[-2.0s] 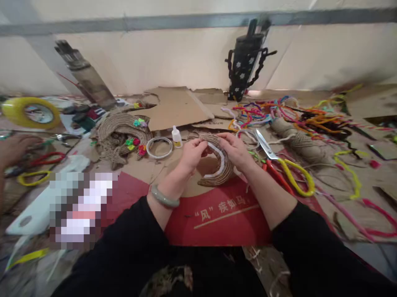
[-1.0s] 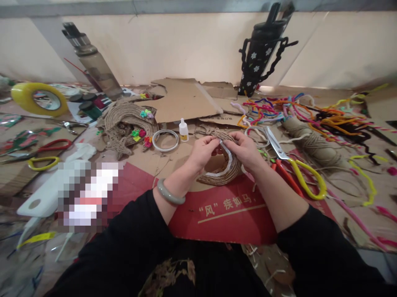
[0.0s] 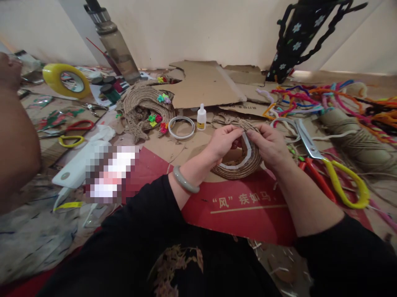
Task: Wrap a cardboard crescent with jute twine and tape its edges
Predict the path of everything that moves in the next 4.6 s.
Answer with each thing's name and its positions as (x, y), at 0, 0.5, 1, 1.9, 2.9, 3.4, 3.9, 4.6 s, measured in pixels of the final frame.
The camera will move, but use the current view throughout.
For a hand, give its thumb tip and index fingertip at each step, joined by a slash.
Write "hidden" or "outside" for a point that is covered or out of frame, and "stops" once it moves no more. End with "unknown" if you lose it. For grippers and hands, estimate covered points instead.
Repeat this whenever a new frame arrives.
jute-wrapped cardboard crescent with white tape: (249, 163) (252, 152) (254, 150) (251, 140) (261, 115) stops
left hand: (244, 129)/(241, 135) (233, 121)/(237, 125) (247, 129)/(245, 131) (245, 132)/(241, 134) (243, 132)/(245, 133) (239, 131)/(242, 133) (240, 131)/(242, 134) (242, 129)/(243, 134)
right hand: (244, 130)/(249, 134) (250, 126)/(248, 131) (252, 125)/(247, 128) (249, 130)/(247, 129) (247, 134)/(253, 127) (242, 138)/(240, 136) (245, 139)/(244, 140) (245, 139)/(244, 140)

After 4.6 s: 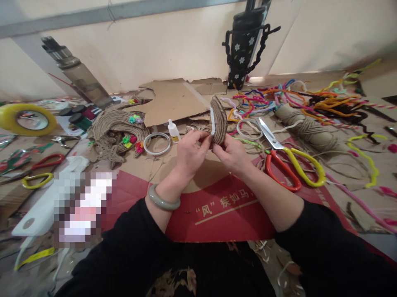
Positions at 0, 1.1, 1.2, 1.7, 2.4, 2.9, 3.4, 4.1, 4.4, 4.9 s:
jute-wrapped cardboard crescent with white tape: (219, 120) (219, 121) (219, 121) (219, 121) (228, 132) (219, 164) (212, 170) (208, 172) (208, 173) (206, 171)
left hand: (209, 137)/(211, 140) (208, 138)/(211, 139) (208, 139)/(211, 140) (208, 140)/(212, 140) (203, 127)/(201, 133) (215, 137)/(216, 134) (214, 135)/(211, 133) (214, 136)/(210, 135) (218, 139)/(213, 138) (218, 138)/(215, 139)
right hand: (214, 145)/(213, 146) (214, 144)/(211, 144) (213, 144)/(212, 144) (214, 144)/(213, 145) (217, 135)/(216, 130) (219, 129)/(217, 134) (213, 137)/(216, 144) (211, 139)/(216, 148) (213, 134)/(218, 145) (213, 133)/(218, 144)

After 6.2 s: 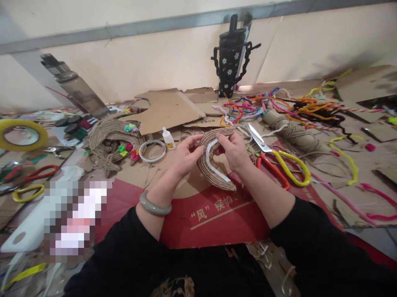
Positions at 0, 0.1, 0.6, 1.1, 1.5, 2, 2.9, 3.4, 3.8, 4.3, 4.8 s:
jute-wrapped cardboard crescent with white tape: (204, 153) (204, 153) (206, 150) (207, 146) (209, 144) (209, 141) (215, 135) (219, 131) (222, 128) (222, 128) (224, 125)
left hand: (206, 148)/(205, 138) (206, 147)/(205, 137) (209, 148)/(206, 139) (208, 148)/(209, 138) (210, 151)/(211, 140) (208, 150)/(210, 140) (208, 151)/(209, 137) (208, 153)/(209, 134) (214, 154)/(211, 135) stops
right hand: (214, 133)/(216, 139) (213, 134)/(213, 144) (215, 133)/(216, 144) (208, 139)/(212, 149) (212, 135)/(215, 146) (208, 139)/(211, 147) (209, 137)/(209, 142) (212, 134)/(210, 144) (214, 132)/(214, 141) (212, 136)/(211, 142) (212, 132)/(211, 143)

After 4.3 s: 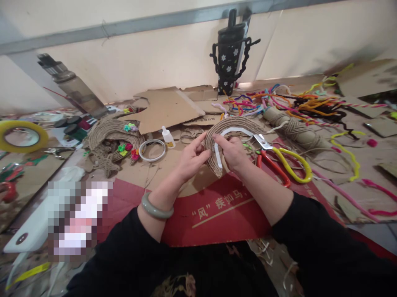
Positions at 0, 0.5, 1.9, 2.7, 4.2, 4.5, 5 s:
jute-wrapped cardboard crescent with white tape: (222, 126) (224, 123) (225, 115) (225, 115) (202, 145) (200, 143) (195, 155)
left hand: (214, 151)/(210, 131) (213, 152)/(208, 132) (214, 152)/(205, 129) (214, 154)/(210, 129) (206, 141)/(203, 144) stops
right hand: (212, 134)/(211, 140) (212, 130)/(212, 141) (215, 128)/(220, 139) (211, 135)/(217, 141) (209, 141)/(213, 152) (215, 136)/(215, 146) (209, 139)/(211, 150)

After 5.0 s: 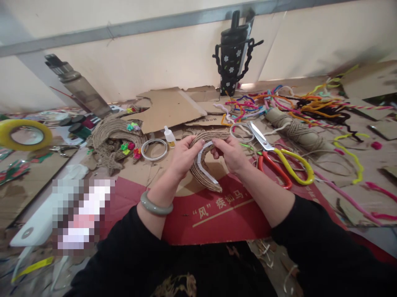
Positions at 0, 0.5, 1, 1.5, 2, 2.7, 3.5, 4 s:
jute-wrapped cardboard crescent with white tape: (196, 155) (195, 160) (194, 162) (193, 163) (193, 162) (193, 163) (193, 163) (196, 154)
left hand: (207, 139)/(203, 145) (208, 142)/(204, 138) (205, 141)/(205, 140) (206, 141)/(204, 141) (205, 139)/(202, 139) (205, 140)/(204, 141) (205, 140)/(204, 142) (205, 140)/(203, 135)
right hand: (210, 140)/(213, 150) (206, 143)/(211, 152) (210, 142)/(211, 138) (207, 139)/(210, 140) (219, 129)/(214, 143) (213, 133)/(216, 147) (206, 139)/(212, 146) (217, 130)/(218, 139)

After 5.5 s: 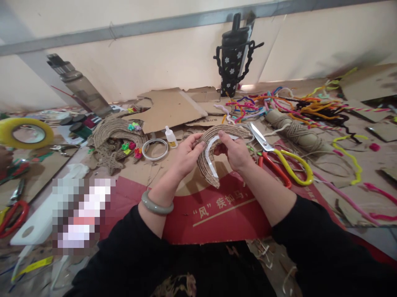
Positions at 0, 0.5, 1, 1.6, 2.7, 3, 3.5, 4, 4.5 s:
jute-wrapped cardboard crescent with white tape: (206, 140) (213, 134) (213, 133) (222, 128) (230, 122) (226, 116) (227, 115) (228, 112) (220, 119)
left hand: (208, 142)/(207, 136) (211, 144)/(208, 136) (209, 143)/(209, 137) (211, 147)/(211, 137) (215, 149)/(210, 153) (212, 142)/(207, 148) (212, 147)/(208, 153) (213, 149)/(210, 152) (205, 144)/(203, 149)
right hand: (217, 130)/(216, 142) (222, 127)/(220, 139) (211, 135)/(213, 145) (209, 137)/(211, 145) (214, 131)/(216, 146) (208, 137)/(215, 147) (212, 132)/(217, 145) (213, 132)/(217, 144) (219, 130)/(218, 144)

